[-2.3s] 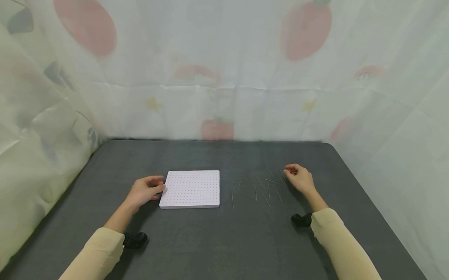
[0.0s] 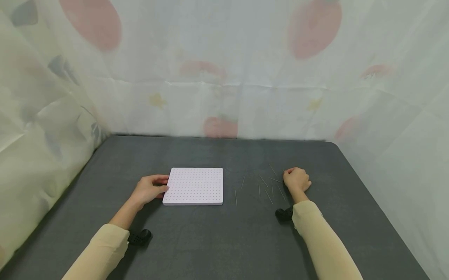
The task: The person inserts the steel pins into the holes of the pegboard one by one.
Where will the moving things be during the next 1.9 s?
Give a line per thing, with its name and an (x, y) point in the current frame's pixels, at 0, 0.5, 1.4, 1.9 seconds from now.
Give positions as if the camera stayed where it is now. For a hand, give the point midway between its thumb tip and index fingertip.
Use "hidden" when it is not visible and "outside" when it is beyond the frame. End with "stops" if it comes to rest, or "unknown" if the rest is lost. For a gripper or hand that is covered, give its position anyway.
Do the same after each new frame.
thin steel pin: (284, 172) (284, 171) (268, 159) (252, 157)
right hand: (284, 173) (284, 174) (265, 160) (248, 158)

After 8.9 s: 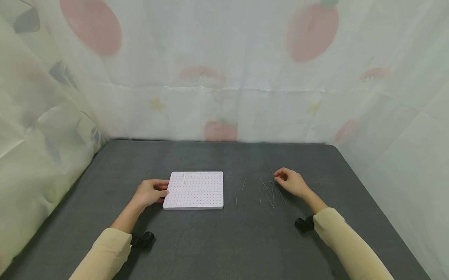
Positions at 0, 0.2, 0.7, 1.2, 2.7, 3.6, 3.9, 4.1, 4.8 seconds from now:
thin steel pin: (276, 183) (276, 183) (276, 183) (276, 182) (275, 182) (258, 171) (249, 173) (244, 173) (229, 174)
right hand: (271, 178) (272, 181) (274, 183) (274, 184) (272, 182) (254, 172) (245, 173) (240, 174) (224, 175)

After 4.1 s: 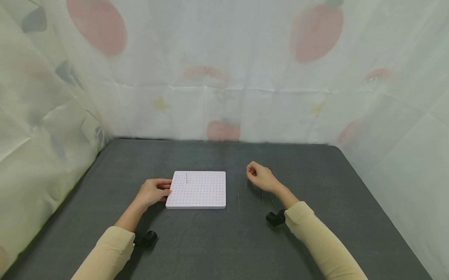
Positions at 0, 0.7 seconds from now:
thin steel pin: (247, 173) (231, 174)
right hand: (242, 174) (226, 175)

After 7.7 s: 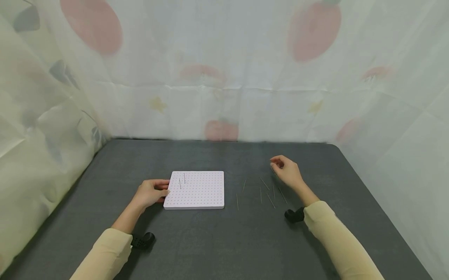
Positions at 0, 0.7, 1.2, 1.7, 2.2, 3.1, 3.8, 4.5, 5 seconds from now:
thin steel pin: (272, 170) (272, 170) (272, 170) (272, 170) (272, 170) (274, 170) (273, 170) (264, 163) (260, 162)
right hand: (267, 163) (271, 166) (269, 169) (269, 170) (269, 170) (271, 171) (272, 171) (261, 164) (256, 162)

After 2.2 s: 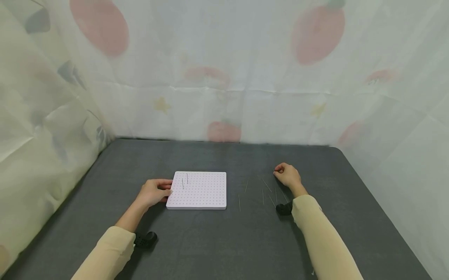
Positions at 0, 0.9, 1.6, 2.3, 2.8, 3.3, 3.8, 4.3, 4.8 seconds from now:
thin steel pin: (274, 172) (276, 172) (275, 172) (266, 165) (262, 164) (252, 163) (240, 164) (227, 169) (215, 175)
right hand: (271, 172) (273, 173) (274, 173) (263, 166) (258, 164) (247, 161) (235, 163) (222, 165) (210, 170)

